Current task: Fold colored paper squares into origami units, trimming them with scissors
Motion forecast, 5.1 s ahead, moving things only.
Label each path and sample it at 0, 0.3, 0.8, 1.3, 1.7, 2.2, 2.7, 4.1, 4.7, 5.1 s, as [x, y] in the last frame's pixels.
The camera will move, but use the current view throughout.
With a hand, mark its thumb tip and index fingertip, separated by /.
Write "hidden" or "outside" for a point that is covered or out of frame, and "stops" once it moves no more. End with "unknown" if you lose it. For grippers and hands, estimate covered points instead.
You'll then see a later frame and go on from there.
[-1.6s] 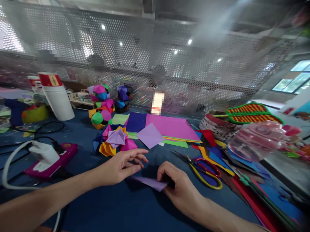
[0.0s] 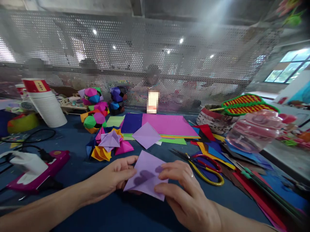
lilac origami paper square: [147, 176] [145, 170] [144, 167] [145, 170] [145, 170] [139, 176] [142, 177] [149, 175] [153, 170] [149, 174]
left hand: [144, 169]/[150, 160] [138, 161]/[141, 149] [137, 162]/[140, 149] [133, 171]/[137, 145] [137, 157]/[137, 145] [140, 175]/[146, 165] [142, 183]/[150, 171] [140, 187]/[152, 167] [142, 174]/[142, 176] [144, 172]/[139, 174]
right hand: [169, 185]/[157, 189] [166, 181]/[157, 187] [162, 181]/[156, 183] [169, 175]/[161, 180] [170, 176]/[162, 184] [159, 188]/[154, 191] [158, 186]/[157, 184] [153, 196]/[152, 171] [156, 175]/[163, 181] [156, 178]/[167, 183]

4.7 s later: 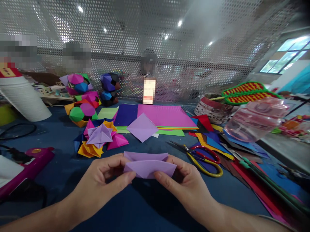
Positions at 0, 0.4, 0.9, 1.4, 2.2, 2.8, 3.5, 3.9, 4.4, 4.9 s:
lilac origami paper square: [149, 166] [145, 172] [143, 173] [142, 174] [141, 175] [142, 175] [144, 183] [143, 193] stops
left hand: [137, 172]/[137, 174] [139, 170]/[133, 171] [135, 168]/[129, 169] [133, 167]/[129, 169] [134, 166]/[131, 149] [135, 167]/[132, 154] [136, 176]/[136, 167] [131, 188]/[137, 186] [131, 188]/[135, 196] [122, 189]/[138, 198]
right hand: [153, 172]/[160, 178] [153, 176]/[165, 180] [153, 179]/[152, 161] [153, 172]/[151, 171] [152, 170]/[152, 175] [153, 167]/[153, 173] [153, 168]/[157, 178] [159, 175]/[158, 185] [158, 177]/[161, 190] [157, 175]/[161, 182]

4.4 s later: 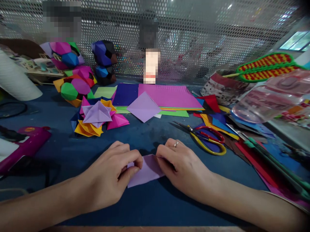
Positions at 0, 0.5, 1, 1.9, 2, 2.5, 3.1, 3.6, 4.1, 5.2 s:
lilac origami paper square: [146, 171] [147, 169] [151, 167] [153, 168] [153, 168] [153, 164] [151, 164] [145, 171] [152, 171] [140, 171]
scissors with red and yellow handles: [201, 135] [201, 135] [201, 135] [201, 135] [201, 135] [201, 135] [201, 135] [201, 135] [201, 135] [153, 161]
left hand: [133, 165]/[138, 172] [125, 166]/[141, 174] [131, 179]/[157, 177] [122, 180]/[151, 177] [124, 181]/[152, 178] [127, 180]/[155, 176] [131, 186]/[155, 185] [106, 192]/[136, 189] [125, 173]/[138, 185] [135, 183]/[146, 179]
right hand: [162, 155]/[164, 167] [160, 154]/[164, 160] [161, 154]/[159, 151] [170, 166]/[160, 142] [173, 166]/[160, 142] [173, 185]/[154, 176] [172, 185]/[154, 178] [174, 182]/[154, 178] [178, 162]/[162, 156] [157, 145]/[142, 152]

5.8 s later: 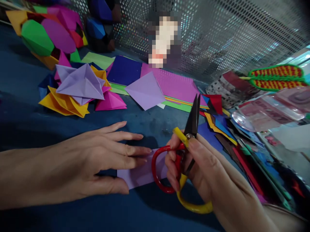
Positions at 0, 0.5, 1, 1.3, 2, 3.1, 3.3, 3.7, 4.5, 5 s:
lilac origami paper square: [141, 169] [141, 171] [141, 172] [140, 172] [133, 171] [136, 172] [142, 170] [143, 171] [143, 179] [132, 195]
scissors with red and yellow handles: [184, 157] [205, 155] [201, 169] [183, 171] [155, 172] [174, 159] [195, 156] [206, 156] [206, 148] [206, 148]
right hand: [191, 142]/[168, 145] [206, 133]/[192, 143] [208, 146]/[195, 145] [183, 145]/[180, 146] [155, 146]/[151, 151] [173, 143]/[165, 156] [193, 140]/[185, 155] [201, 135]/[193, 141] [142, 175]/[156, 161] [155, 197]/[159, 193]

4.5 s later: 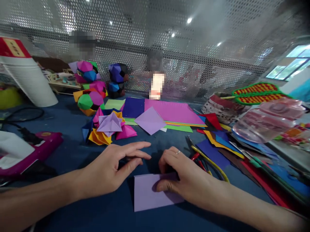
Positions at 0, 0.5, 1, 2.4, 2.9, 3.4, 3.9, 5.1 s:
lilac origami paper square: [156, 192] [148, 195] [148, 206] [147, 168] [151, 169] [150, 173] [150, 175] [151, 170]
left hand: [142, 160]/[151, 144] [152, 175]/[158, 156] [153, 202]/[163, 162] [150, 166]/[156, 150] [153, 171]/[155, 162] [150, 172]/[153, 159] [148, 171]/[151, 158] [148, 169]/[153, 157]
right hand: [155, 189]/[164, 175] [163, 193]/[166, 192] [173, 218]/[167, 218] [164, 171]/[167, 170] [163, 162]/[167, 160] [159, 164]/[169, 176] [160, 163]/[173, 182] [160, 162]/[169, 176]

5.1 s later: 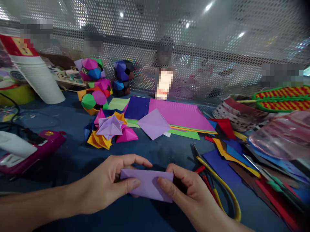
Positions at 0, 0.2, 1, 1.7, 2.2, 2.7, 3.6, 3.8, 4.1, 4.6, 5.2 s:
lilac origami paper square: [148, 184] [148, 185] [149, 182] [150, 180] [144, 190] [143, 190] [143, 203] [143, 204] [141, 205] [140, 203] [141, 203]
left hand: [144, 183]/[151, 168] [144, 184]/[151, 168] [145, 183]/[149, 159] [144, 180]/[145, 167] [132, 196]/[148, 188] [134, 184]/[148, 176] [134, 198]/[147, 192] [134, 198]/[143, 202] [131, 197]/[142, 204] [132, 193]/[138, 204] [131, 197]/[139, 200]
right hand: [158, 177]/[168, 193] [157, 176]/[169, 193] [157, 176]/[167, 191] [160, 175]/[169, 190] [154, 176]/[161, 183] [152, 177]/[161, 183] [154, 176]/[157, 185] [156, 177]/[157, 184] [156, 178]/[156, 183] [161, 176]/[157, 172] [212, 184]/[207, 163]

